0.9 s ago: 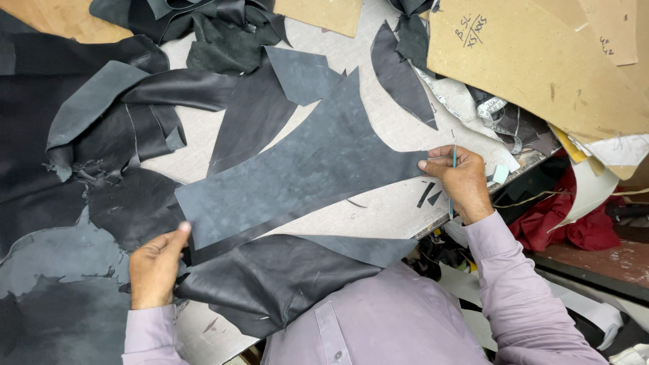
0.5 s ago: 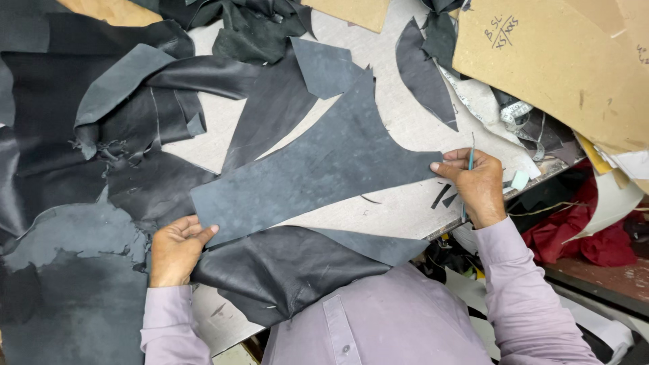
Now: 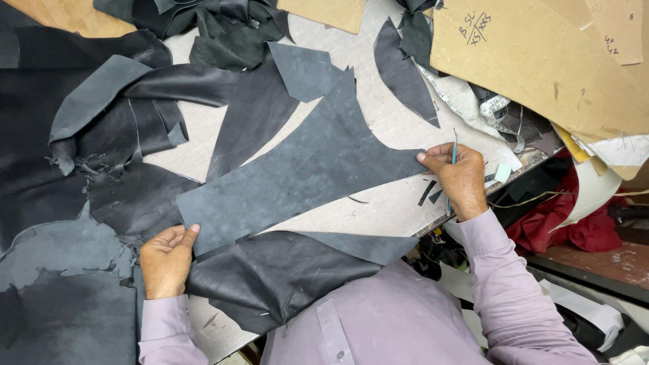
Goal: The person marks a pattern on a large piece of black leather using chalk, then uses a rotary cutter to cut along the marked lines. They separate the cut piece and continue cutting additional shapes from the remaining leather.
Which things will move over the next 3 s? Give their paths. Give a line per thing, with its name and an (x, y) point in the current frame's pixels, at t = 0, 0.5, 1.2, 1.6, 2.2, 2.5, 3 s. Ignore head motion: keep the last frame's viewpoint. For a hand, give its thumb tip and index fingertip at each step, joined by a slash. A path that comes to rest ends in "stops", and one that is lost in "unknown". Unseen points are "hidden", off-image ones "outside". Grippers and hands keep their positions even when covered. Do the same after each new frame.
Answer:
long grey cut leather panels: (299, 174) (303, 175) (353, 158) (187, 154) (71, 11) outside (43, 53)
teal utility knife: (453, 162) (454, 160) (452, 151) (388, 130) (385, 129) (384, 128) (388, 141)
left hand: (194, 228)/(193, 227) (204, 223)/(203, 222) (318, 174)/(298, 158) (186, 157)/(182, 125) (25, 10)/outside outside (219, 237)/(187, 225)
right hand: (421, 158)/(428, 155) (423, 151)/(428, 155) (431, 149)/(434, 153) (382, 133)/(398, 136) (371, 127)/(387, 127) (373, 127)/(389, 127) (355, 193)/(358, 164)

